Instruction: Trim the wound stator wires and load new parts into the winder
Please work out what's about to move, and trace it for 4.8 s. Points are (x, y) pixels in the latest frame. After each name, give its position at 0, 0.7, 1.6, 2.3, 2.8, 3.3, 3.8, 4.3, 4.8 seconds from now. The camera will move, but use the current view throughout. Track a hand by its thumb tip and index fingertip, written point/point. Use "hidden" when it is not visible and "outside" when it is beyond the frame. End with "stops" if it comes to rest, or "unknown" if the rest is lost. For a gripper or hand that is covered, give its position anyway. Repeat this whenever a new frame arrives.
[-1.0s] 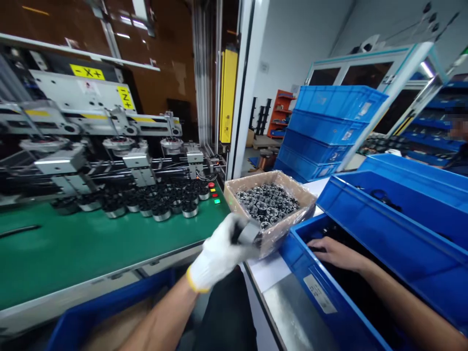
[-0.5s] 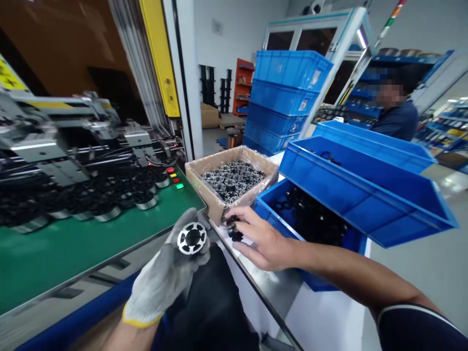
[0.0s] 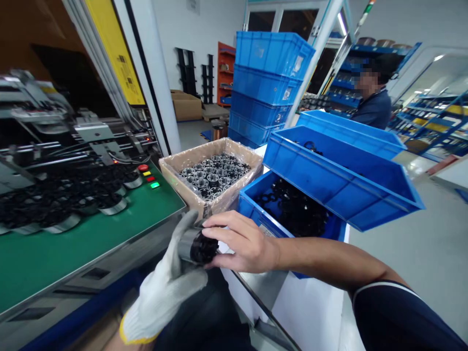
silver stator core: (189, 246) (187, 245) (182, 245) (219, 255) (242, 262) (132, 257) (138, 260) (184, 258) (181, 254)
black plastic end cap: (205, 248) (203, 245) (198, 248) (219, 258) (231, 264) hidden hidden hidden hidden
black plastic end cap: hidden hidden hidden hidden hidden hidden (340, 128) (201, 258) (201, 254)
left hand: (199, 266)/(186, 219) (205, 246)/(191, 217) (202, 255)/(180, 219) unknown
right hand: (202, 267)/(201, 234) (202, 260)/(199, 236) (204, 259)/(199, 235) (217, 225)/(214, 202) (259, 168)/(261, 153) unknown

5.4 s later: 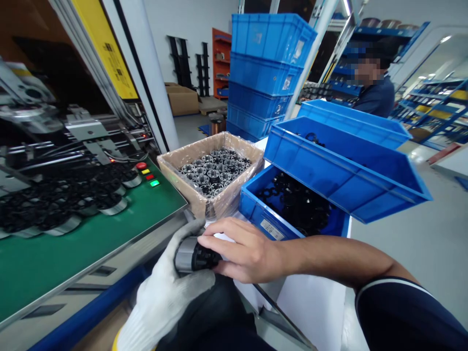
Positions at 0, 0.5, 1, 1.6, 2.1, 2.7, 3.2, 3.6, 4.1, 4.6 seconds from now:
silver stator core: (186, 254) (201, 238) (216, 222) (202, 273) (216, 258) (218, 252) outside outside outside outside
black plastic end cap: (205, 255) (215, 233) (224, 212) (201, 253) (213, 242) (216, 239) outside outside outside outside
right hand: (209, 264)/(198, 242) (229, 239)/(223, 197) (233, 238)/(220, 205) (211, 270)/(207, 241) (213, 259)/(209, 240) (218, 254)/(208, 243) (211, 263)/(197, 243) (264, 193)/(260, 186) (266, 212)/(267, 207) (268, 208)/(270, 204)

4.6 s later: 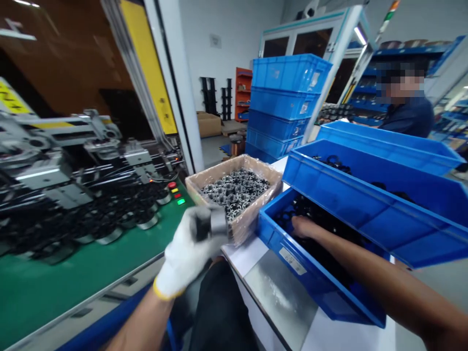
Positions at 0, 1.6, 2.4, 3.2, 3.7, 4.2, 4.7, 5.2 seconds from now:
silver stator core: (215, 222) (203, 279) (201, 282) hidden hidden (277, 275) (282, 280) (285, 294)
black plastic end cap: hidden hidden hidden hidden hidden hidden (340, 164) (314, 191)
left hand: (219, 231)/(211, 214) (225, 298)/(213, 250) (221, 293)/(212, 250) unknown
right hand: (287, 234)/(289, 229) (229, 285)/(220, 272) (227, 290)/(217, 271) unknown

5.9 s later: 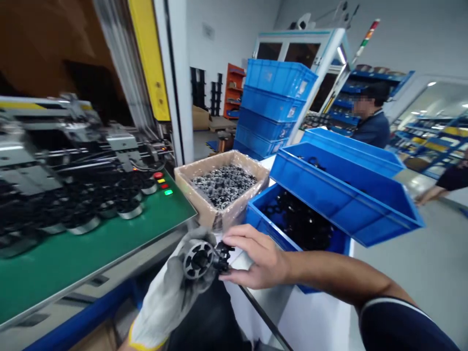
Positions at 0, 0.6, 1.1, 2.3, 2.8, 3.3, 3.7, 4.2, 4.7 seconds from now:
silver stator core: (197, 259) (203, 254) (197, 259) (209, 266) (214, 263) (219, 260) (223, 258) (230, 268) (226, 260)
black plastic end cap: (222, 256) (223, 254) (212, 261) (227, 269) (228, 253) (225, 247) (222, 242) (231, 252) (222, 246)
left hand: (182, 247)/(202, 231) (216, 268)/(207, 229) (216, 262)/(202, 229) (222, 271)/(209, 238) unknown
right hand: (218, 285)/(221, 243) (225, 265)/(222, 241) (224, 281)/(226, 236) (235, 259)/(232, 256) (231, 244)/(228, 241) (249, 244)/(243, 235) (235, 264)/(233, 241) (232, 273)/(231, 247) (235, 261)/(234, 245)

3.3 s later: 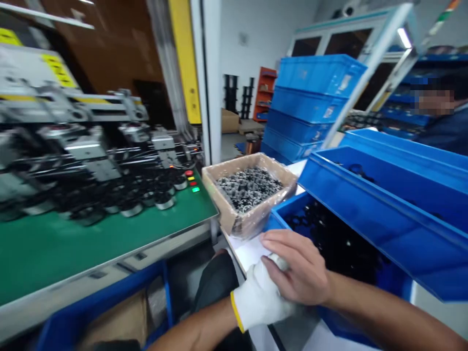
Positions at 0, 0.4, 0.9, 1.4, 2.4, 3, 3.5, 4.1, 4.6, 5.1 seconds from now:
silver stator core: (234, 267) (239, 266) (244, 280) (242, 269) (156, 235) (19, 221) hidden hidden hidden hidden
black plastic end cap: (241, 254) (239, 249) (247, 262) (239, 253) (148, 233) (18, 215) hidden hidden hidden hidden
silver stator core: hidden hidden hidden hidden hidden hidden hidden hidden (197, 258) (210, 249)
black plastic end cap: hidden hidden hidden hidden hidden hidden hidden hidden (298, 223) (235, 273)
left hand: (285, 244)/(295, 241) (256, 271)/(236, 236) (260, 290)/(251, 252) (244, 276)/(237, 236) (156, 244)/(145, 233) (48, 215)/(30, 221) (219, 168)/(205, 168) (254, 185)/(247, 180) (199, 269)/(197, 235) (201, 248)/(208, 227)
right hand: (268, 257)/(262, 247) (251, 276)/(250, 252) (247, 284)/(248, 257) (251, 273)/(251, 256) (250, 285)/(236, 256) (263, 263)/(250, 251) (287, 241)/(286, 243) (290, 236)/(289, 239) (301, 231)/(296, 223) (228, 295)/(236, 253)

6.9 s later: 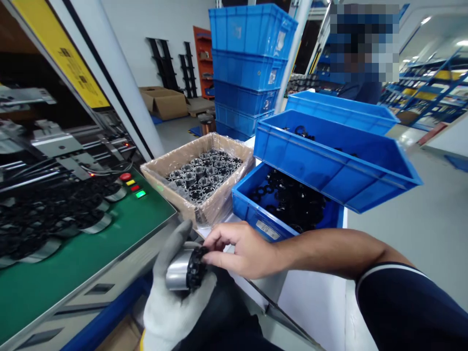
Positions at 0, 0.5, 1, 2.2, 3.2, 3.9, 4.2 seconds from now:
silver stator core: (179, 270) (183, 270) (188, 267) (185, 270) hidden (257, 248) (269, 249)
left hand: (205, 268)/(175, 232) (205, 274)/(189, 237) (205, 271)/(197, 240) (194, 275)/(185, 247) unknown
right hand: (199, 261)/(205, 250) (204, 266)/(204, 258) (207, 265)/(203, 262) (204, 270)/(195, 263) (284, 122)/(288, 110) (312, 122)/(318, 125) unknown

